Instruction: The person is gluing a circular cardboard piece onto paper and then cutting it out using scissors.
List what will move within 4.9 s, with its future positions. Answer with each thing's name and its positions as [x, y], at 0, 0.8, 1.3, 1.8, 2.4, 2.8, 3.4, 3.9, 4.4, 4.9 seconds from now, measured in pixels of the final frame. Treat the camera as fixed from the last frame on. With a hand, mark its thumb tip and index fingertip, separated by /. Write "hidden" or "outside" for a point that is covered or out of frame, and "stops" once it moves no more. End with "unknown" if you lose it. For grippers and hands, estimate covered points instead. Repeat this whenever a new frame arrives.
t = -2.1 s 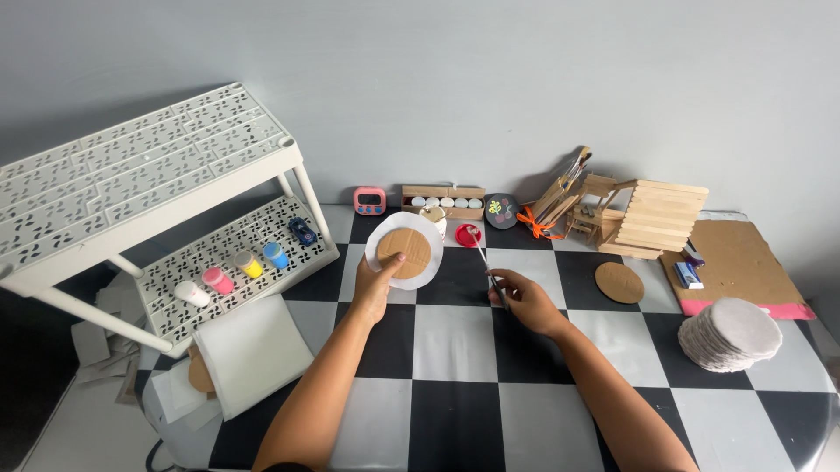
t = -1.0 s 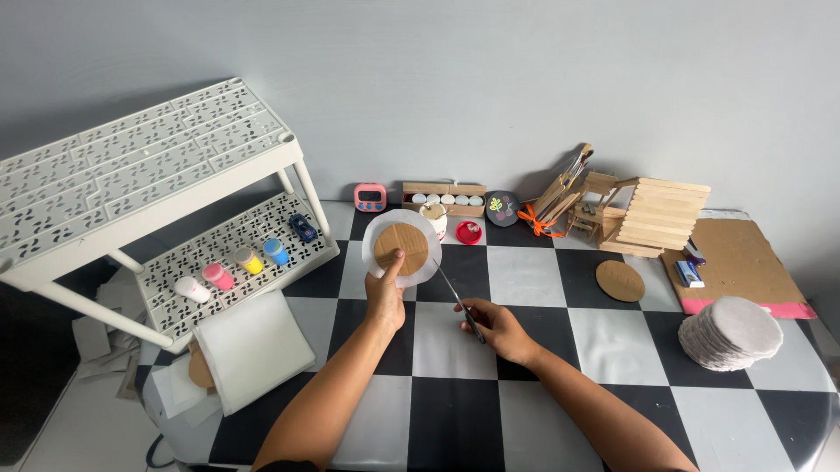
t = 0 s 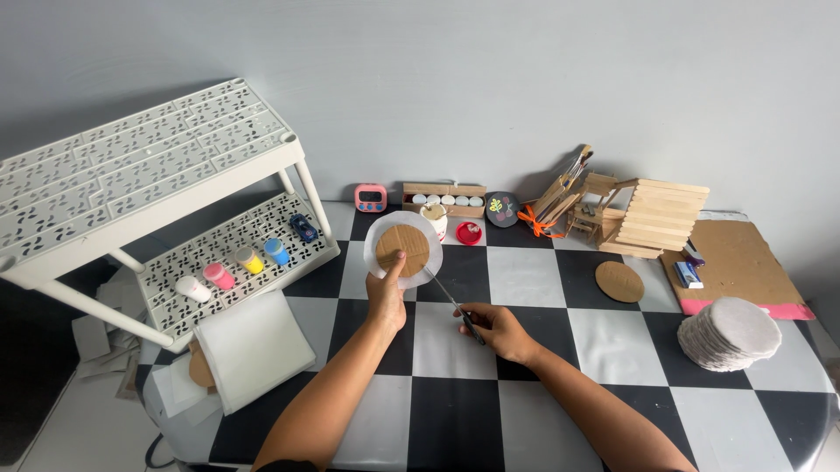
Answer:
cardboard circle glued on white paper: [403, 250] [388, 245] [400, 246] [402, 248] [386, 241] [397, 246] [403, 248] [394, 245] [398, 246] [403, 248]
left hand: [409, 243]/[389, 246] [394, 239]/[374, 241] [407, 241]/[387, 242] [412, 242]/[391, 241] [397, 234]/[373, 234] [407, 241]/[388, 238] [411, 246]/[392, 242] [402, 240]/[384, 237] [407, 243]/[390, 240] [413, 245]/[395, 241]

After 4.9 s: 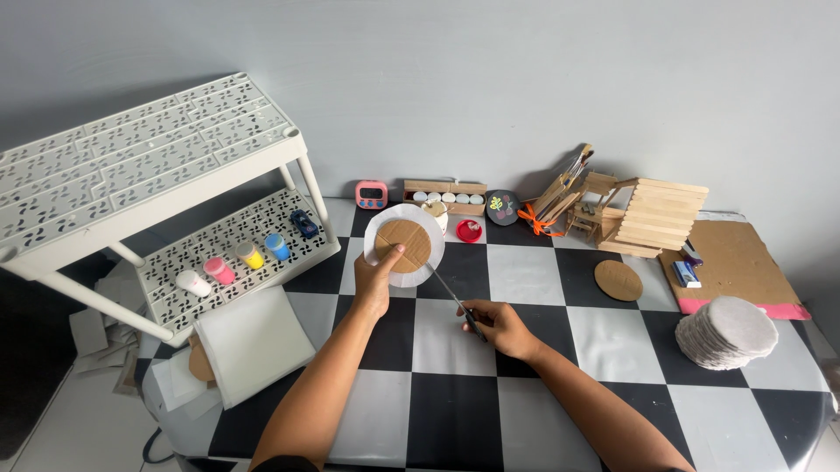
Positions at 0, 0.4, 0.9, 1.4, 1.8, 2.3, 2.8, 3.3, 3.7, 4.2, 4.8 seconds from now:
cardboard circle glued on white paper: [403, 245] [395, 242] [404, 246] [405, 247] [398, 244] [403, 248] [405, 250] [445, 283] [470, 291] [433, 255] [409, 245]
black-handled scissors: [459, 302] [462, 300] [464, 300] [464, 301] [468, 299] [466, 301] [466, 302] [498, 273] [504, 274] [493, 275] [476, 298]
left hand: [414, 242]/[396, 238] [406, 238]/[388, 235] [414, 243]/[397, 238] [415, 246]/[398, 239] [406, 241]/[388, 236] [411, 245]/[397, 241] [411, 248]/[399, 245] [453, 283]/[437, 278] [474, 299]/[469, 282] [427, 256]/[419, 249] [402, 248]/[394, 240]
right hand: [461, 326]/[458, 314] [463, 324]/[460, 315] [463, 322]/[460, 313] [463, 321]/[461, 310] [467, 322]/[464, 312] [466, 321]/[462, 309] [469, 322]/[464, 307] [481, 295]/[483, 283] [481, 300]/[496, 282] [485, 290]/[485, 279] [479, 315]/[474, 303]

